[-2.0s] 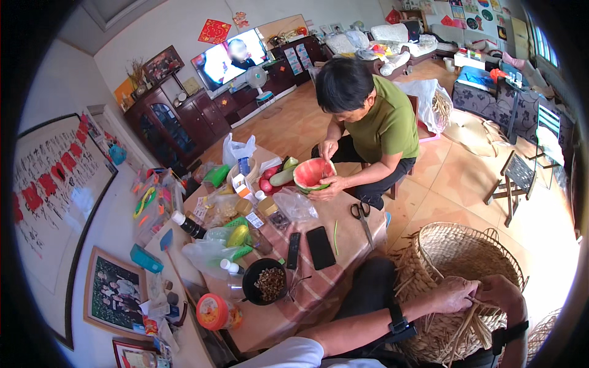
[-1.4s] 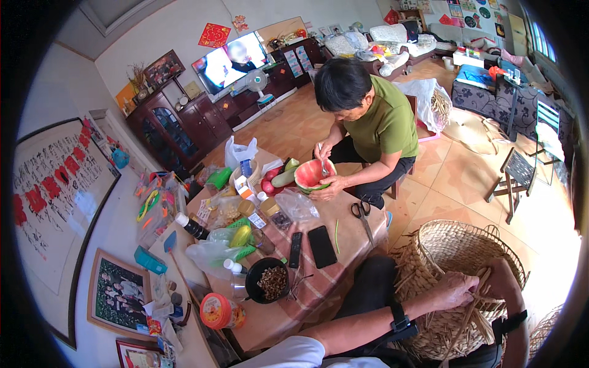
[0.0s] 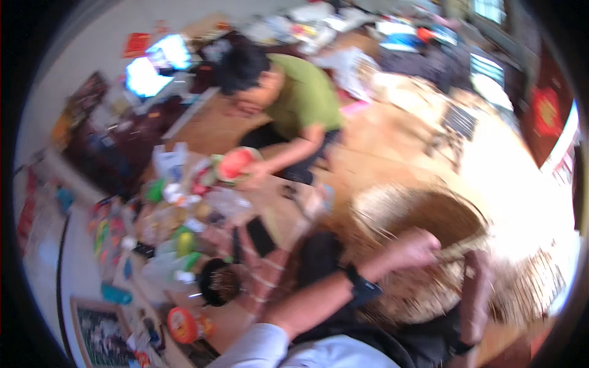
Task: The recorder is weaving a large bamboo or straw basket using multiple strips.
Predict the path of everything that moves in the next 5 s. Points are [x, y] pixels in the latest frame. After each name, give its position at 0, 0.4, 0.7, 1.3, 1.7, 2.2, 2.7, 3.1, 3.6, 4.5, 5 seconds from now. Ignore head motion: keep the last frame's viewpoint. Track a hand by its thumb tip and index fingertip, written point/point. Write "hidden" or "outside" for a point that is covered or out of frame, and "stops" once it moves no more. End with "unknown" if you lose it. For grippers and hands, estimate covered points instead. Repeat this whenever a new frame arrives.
bunch of straw weaving strips: [458, 247] [443, 265] [444, 262] [451, 254] [455, 250] [458, 246] [456, 244] [447, 246] [436, 270] [435, 281] [457, 278]
left hand: [432, 258]/[432, 254] [430, 262]/[434, 258] [425, 264]/[430, 261] [428, 272]/[431, 262] [432, 258]/[437, 246] [434, 261]/[437, 249] [431, 261]/[436, 248] [432, 261]/[436, 248] [430, 261]/[433, 250] stops
right hand: [468, 268]/[468, 255] [439, 283]/[443, 275] [438, 277]/[442, 265] [440, 271]/[443, 263] [437, 265]/[444, 268] [445, 275]/[442, 261] [443, 271]/[442, 263] [434, 271]/[436, 264] [440, 293]/[440, 284] [450, 339]/[449, 336] unknown

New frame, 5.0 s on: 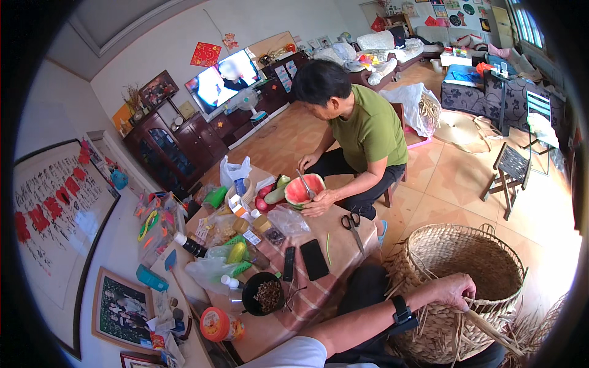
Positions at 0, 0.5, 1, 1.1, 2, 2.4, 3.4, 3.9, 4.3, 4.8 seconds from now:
bunch of straw weaving strips: [484, 325] [481, 325] [483, 317] [483, 316] [475, 308] [472, 301] [484, 301] [477, 301] stops
left hand: [463, 310]/[468, 301] [465, 310]/[468, 300] [468, 310]/[469, 298] [468, 311]/[469, 301] [471, 308]/[463, 308] [469, 304]/[457, 305] [471, 304]/[467, 303] [473, 298]/[463, 298] [471, 296]/[467, 296] [475, 296]/[472, 294]

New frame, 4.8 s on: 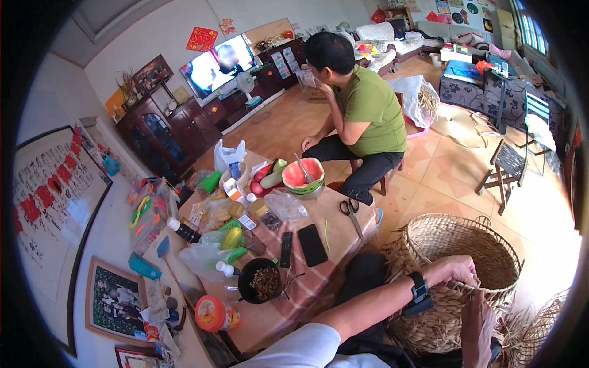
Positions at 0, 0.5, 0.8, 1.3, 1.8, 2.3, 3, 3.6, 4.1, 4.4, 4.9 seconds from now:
bunch of straw weaving strips: [477, 289] [475, 265] [476, 266] [487, 264] [501, 269] [496, 273] [495, 285] [490, 289] [486, 290] stops
left hand: [471, 285]/[468, 284] [470, 265]/[466, 250] [463, 294]/[462, 278] [466, 291]/[464, 281] [468, 293]/[469, 282] [467, 294]/[468, 282] [471, 292]/[474, 284] [469, 298]/[473, 289] [465, 302]/[465, 300] [462, 303]/[464, 299] [473, 297]/[478, 284]
right hand: [467, 307]/[474, 297] [469, 280]/[469, 278] [479, 275]/[477, 274] [504, 251]/[502, 246] [532, 236]/[534, 233] [525, 264]/[528, 261] [472, 311]/[476, 297] [474, 304]/[479, 298] [473, 309]/[480, 297] [471, 310]/[477, 299] [474, 303]/[481, 295]

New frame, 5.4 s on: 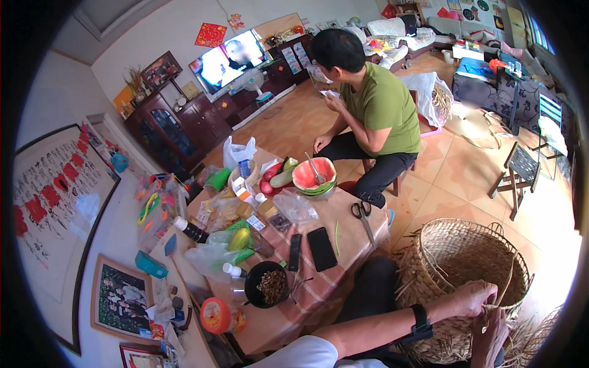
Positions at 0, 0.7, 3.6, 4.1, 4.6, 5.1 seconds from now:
bunch of straw weaving strips: [491, 307] [484, 312] [490, 330] [492, 328] [495, 308] [496, 309]
left hand: [481, 311]/[487, 300] [477, 311]/[485, 302] [485, 305]/[470, 309] [485, 310]/[488, 304] stops
right hand: [486, 319]/[493, 313] [479, 330]/[485, 326] [461, 340]/[474, 332] [470, 331]/[467, 329] [487, 325]/[491, 318] [491, 322]/[496, 310]

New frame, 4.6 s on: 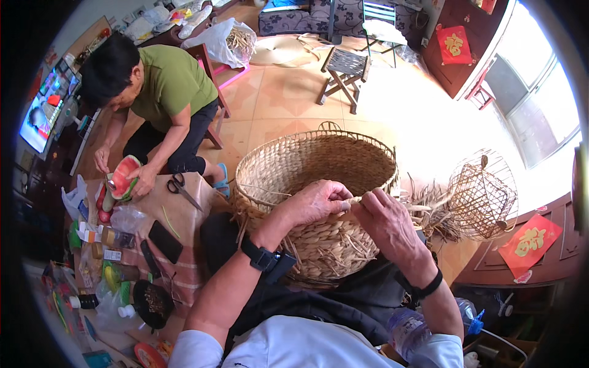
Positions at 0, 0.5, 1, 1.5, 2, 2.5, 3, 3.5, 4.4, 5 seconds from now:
bunch of straw weaving strips: [361, 201] [368, 199] [365, 196] [355, 199] [353, 197] [357, 200] [354, 200] [353, 201] [336, 175] [344, 146]
left hand: [351, 206]/[350, 203] [360, 208]/[358, 202] [353, 206]/[351, 201] [354, 200]/[345, 208] [352, 196]/[333, 202] [354, 202]/[344, 206] [343, 198]/[334, 203] [350, 202]/[347, 201] [332, 168]/[330, 162] [334, 166]/[330, 157]
right hand: [362, 222]/[362, 213] [372, 213]/[368, 200] [365, 209]/[368, 202] [363, 210]/[364, 207] [364, 215]/[359, 202] [368, 220]/[363, 209] [361, 216]/[360, 210] [379, 232]/[366, 214] [345, 195]/[348, 190] [398, 135]/[396, 119]

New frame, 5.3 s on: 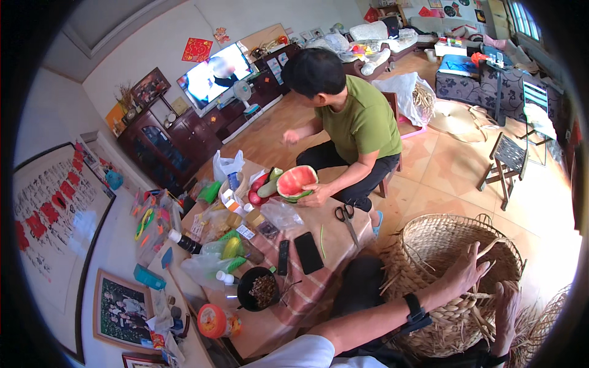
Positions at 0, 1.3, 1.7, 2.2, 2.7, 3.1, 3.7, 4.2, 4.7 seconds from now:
bunch of straw weaving strips: [490, 248] [463, 283] [476, 281] [470, 297] [466, 291] [464, 290] [459, 282] [458, 287] [457, 288]
left hand: [482, 262]/[476, 248] [449, 293]/[448, 283] [454, 293]/[450, 286] [455, 298]/[458, 293] [451, 301]/[454, 297] [447, 302]/[453, 295] [454, 296]/[456, 285] stops
right hand: [498, 285]/[502, 296] [472, 295]/[485, 299] [485, 296]/[490, 288] [463, 320]/[467, 311] [458, 305]/[466, 299] [455, 308]/[462, 297] [456, 305]/[461, 301] [454, 302]/[462, 300] [450, 316]/[455, 312]

